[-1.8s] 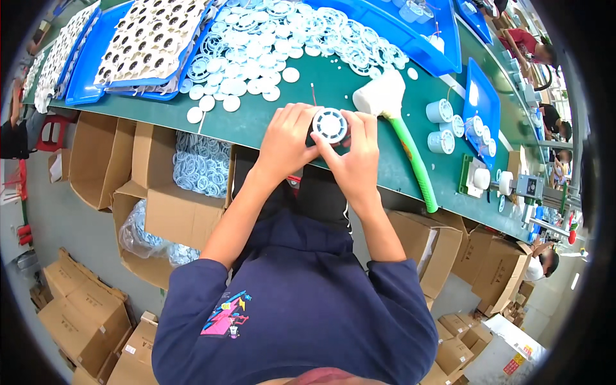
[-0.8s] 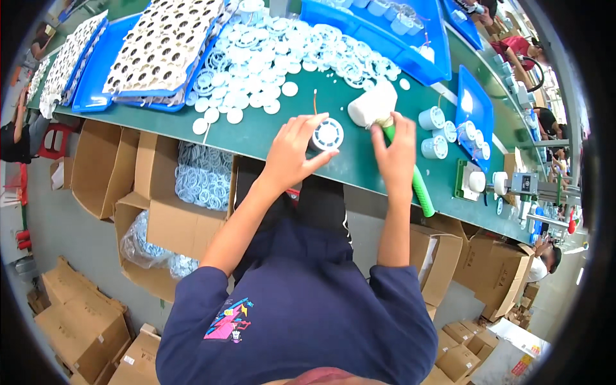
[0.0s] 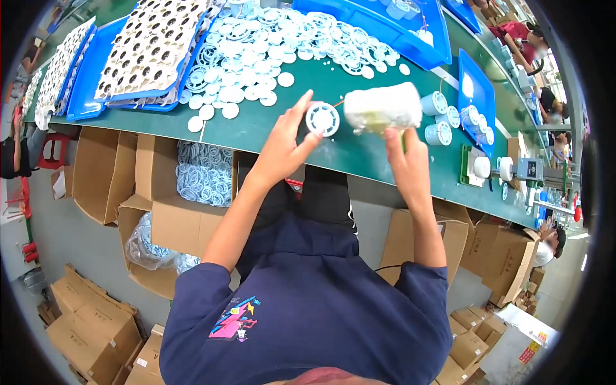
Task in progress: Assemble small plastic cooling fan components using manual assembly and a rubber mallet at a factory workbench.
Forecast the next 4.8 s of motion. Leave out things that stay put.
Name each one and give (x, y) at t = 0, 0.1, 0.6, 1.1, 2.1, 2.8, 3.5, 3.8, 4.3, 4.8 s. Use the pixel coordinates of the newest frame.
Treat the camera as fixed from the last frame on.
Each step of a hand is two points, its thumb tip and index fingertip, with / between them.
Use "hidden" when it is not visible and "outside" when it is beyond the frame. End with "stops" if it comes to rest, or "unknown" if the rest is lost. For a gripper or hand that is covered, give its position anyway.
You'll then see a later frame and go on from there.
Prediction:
white mallet with green handle: (389, 117) (407, 123) (401, 123) (397, 112) (358, 89) (366, 100) stops
light blue fan housing with wire: (321, 120) (323, 119) (316, 118) (315, 124) (315, 120) (410, 80) (466, 104) (468, 106) (472, 109) (472, 109)
light blue fan housing with wire: (438, 134) (438, 134) (438, 134) (438, 134) (438, 134) (438, 134) (438, 134) (438, 134) (433, 130) (321, 130)
small pale plastic disc: (404, 69) (404, 69) (404, 69) (404, 69) (404, 69) (404, 69) (404, 69) (404, 69) (404, 69) (387, 69)
left hand: (322, 138)/(309, 93) (324, 132)/(308, 88) (312, 128)/(299, 90) (321, 134)/(304, 90) (316, 138)/(294, 81) (279, 109)/(276, 94) (313, 129)/(306, 106) (311, 128)/(305, 106) (317, 136)/(304, 100) (330, 147)/(317, 104)
right hand: (383, 131)/(391, 136) (387, 131)/(391, 129) (374, 134)/(389, 135) (386, 132)/(397, 119) (361, 110)/(369, 93) (394, 83)/(423, 64) (461, 98)/(475, 99) (464, 91)/(477, 93) (422, 131)/(443, 123) (382, 74)/(382, 65)

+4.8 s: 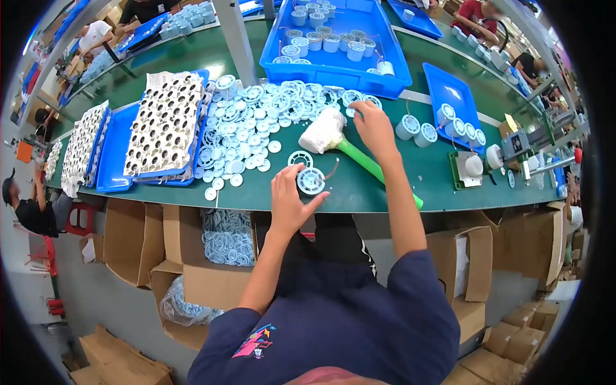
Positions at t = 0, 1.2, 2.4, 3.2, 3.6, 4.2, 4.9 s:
light blue fan housing with wire: (310, 182) (310, 200) (301, 188) (307, 187) (305, 188) (306, 192) (309, 187)
light blue slotted ring cover: (300, 161) (300, 161) (313, 167) (338, 183) (342, 185) (309, 186) (310, 186)
small pale plastic disc: (350, 113) hidden (297, 182) (304, 181) (305, 181) hidden hidden
left hand: (322, 194)/(300, 162) (322, 210)/(314, 183) (316, 194)/(294, 168) (321, 196)/(301, 167) (319, 197)/(300, 167) (314, 199)/(294, 165) (323, 198)/(301, 170)
right hand: (351, 117)/(349, 110) (311, 186)/(310, 180) (315, 183)/(321, 172) (331, 190)/(343, 167) (335, 199)/(340, 170) (303, 204)/(310, 173) (302, 198)/(314, 172)

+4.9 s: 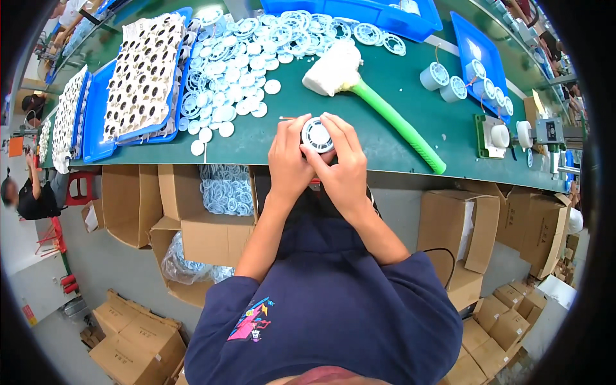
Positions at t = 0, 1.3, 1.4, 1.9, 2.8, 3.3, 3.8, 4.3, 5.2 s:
white mallet with green handle: (357, 87) (356, 82) (357, 80) (380, 115) (387, 117) (369, 86) (341, 117) (356, 89) (356, 89)
light blue fan housing with wire: (317, 137) (318, 135) (317, 135) (320, 132) (313, 133) (313, 134) (312, 139) (322, 129) (472, 55)
light blue slotted ring cover: (318, 135) (318, 133) (318, 133) (321, 130) (313, 132) (314, 133) (313, 138) (329, 127) (483, 53)
left hand: (332, 149)/(307, 115) (329, 154)/(316, 117) (329, 154)/(316, 117) (324, 154)/(311, 110) (310, 141)/(292, 105) (318, 144)/(288, 99) (318, 147)/(285, 103) (330, 147)/(311, 114) (424, 88)/(427, 60)
right hand: (308, 149)/(323, 119) (364, 100)/(371, 73) (368, 98)/(375, 70) (390, 141)/(388, 125) (396, 136)/(389, 126) (391, 97)/(381, 93) (357, 118)/(355, 104) (334, 135)/(345, 95) (474, 79)/(483, 72)

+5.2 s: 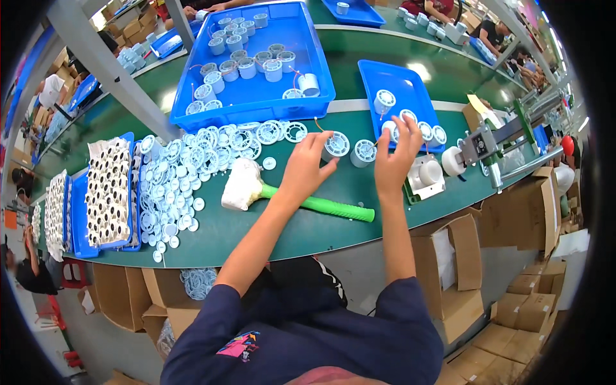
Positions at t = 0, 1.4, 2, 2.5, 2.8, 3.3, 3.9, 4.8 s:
light blue fan housing with wire: (335, 146) (234, 237) (238, 231) (235, 231) (234, 232) stops
light blue slotted ring cover: hidden hidden hidden (276, 217) (275, 220) (264, 227) (240, 231) (239, 233)
small pale plastic disc: (269, 163) (232, 236) (238, 228) (237, 230) (235, 232) (239, 234) hidden hidden
left hand: (334, 162)/(329, 134) (248, 239)/(226, 216) (252, 237)/(228, 217) (250, 236)/(226, 217) (250, 238)/(225, 219) (253, 239)/(225, 223) stops
right hand: (382, 131)/(390, 118) (233, 233)/(230, 225) (224, 165)/(222, 152) (280, 215)/(284, 213) (275, 233)/(282, 208) (262, 241)/(261, 213) (234, 245)/(235, 219) (252, 221)/(255, 191)

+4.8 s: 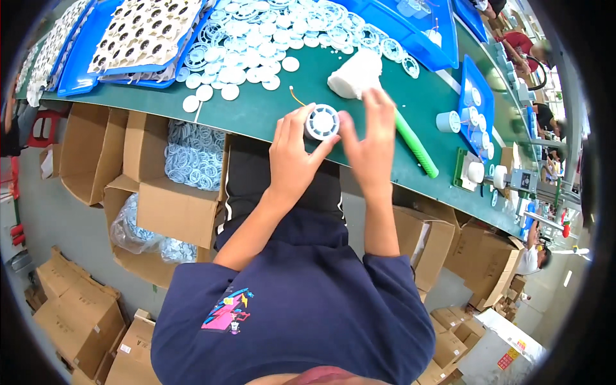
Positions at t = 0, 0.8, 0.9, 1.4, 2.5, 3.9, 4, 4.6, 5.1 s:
white mallet with green handle: (371, 91) (409, 114) (404, 116) (392, 114) (378, 89) stops
light blue fan housing with wire: (321, 123) (328, 115) (330, 114) (329, 116) (331, 113) hidden hidden hidden hidden
light blue fan housing with wire: (448, 122) (448, 122) (448, 122) (448, 122) (448, 122) (337, 123) (324, 118) (331, 121) (332, 120)
light blue slotted ring cover: (322, 121) (329, 113) (332, 113) (331, 115) (333, 111) hidden hidden hidden hidden
light blue slotted ring cover: (410, 66) (410, 66) (410, 66) (410, 66) (410, 66) (410, 66) (408, 62) (406, 60) (360, 124)
left hand: (335, 139)/(311, 107) (330, 135)/(314, 89) (329, 131)/(312, 87) (335, 136)/(316, 85) (331, 134)/(320, 96) (335, 140)/(333, 104) (325, 136)/(319, 101) (334, 137)/(327, 99) (335, 138)/(325, 99)
right hand: (342, 117)/(368, 90) (402, 133)/(400, 130) (393, 137)/(396, 126) (393, 135)/(399, 122) (381, 102)/(386, 75) (398, 76)/(413, 62) (399, 74)/(409, 63) (405, 63)/(407, 57) (356, 124)/(361, 116)

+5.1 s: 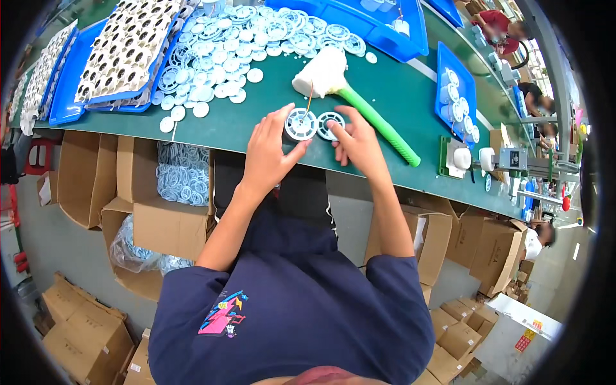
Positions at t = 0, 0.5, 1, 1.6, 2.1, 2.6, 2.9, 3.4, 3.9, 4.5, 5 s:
white mallet with green handle: (341, 90) (341, 90) (341, 90) (341, 90) (341, 90) (341, 90) (341, 90) (346, 90) (403, 128) (373, 126) (364, 136)
light blue fan housing with wire: (299, 125) (301, 127) (303, 133) (305, 135) (309, 142) (312, 139) (313, 138) (312, 134) (311, 129) (310, 126) (304, 126)
light blue slotted ring cover: (330, 125) (340, 129) (340, 129) (342, 132) (313, 138) (313, 137) (314, 136) (314, 132) (312, 127) (311, 125) (305, 124)
small pale plastic disc: hidden (350, 134) (317, 137) (305, 140) hidden hidden hidden hidden hidden hidden hidden
left hand: (305, 143)/(290, 106) (309, 145)/(301, 108) (304, 152)/(305, 117) (307, 154)/(302, 116) (316, 152)/(296, 127) (322, 150)/(296, 129) (326, 149)/(295, 125) (328, 150)/(302, 121) (312, 147)/(301, 102) (312, 143)/(293, 99) (317, 141)/(296, 96)
right hand: (327, 126)/(333, 117) (346, 140)/(350, 124) (316, 148)/(326, 132) (333, 146)/(344, 127) (299, 149)/(326, 124) (298, 143)/(324, 124) (296, 141)/(326, 125) (353, 109)/(368, 92) (391, 158)/(391, 141) (384, 153)/(387, 135) (384, 156)/(387, 137)

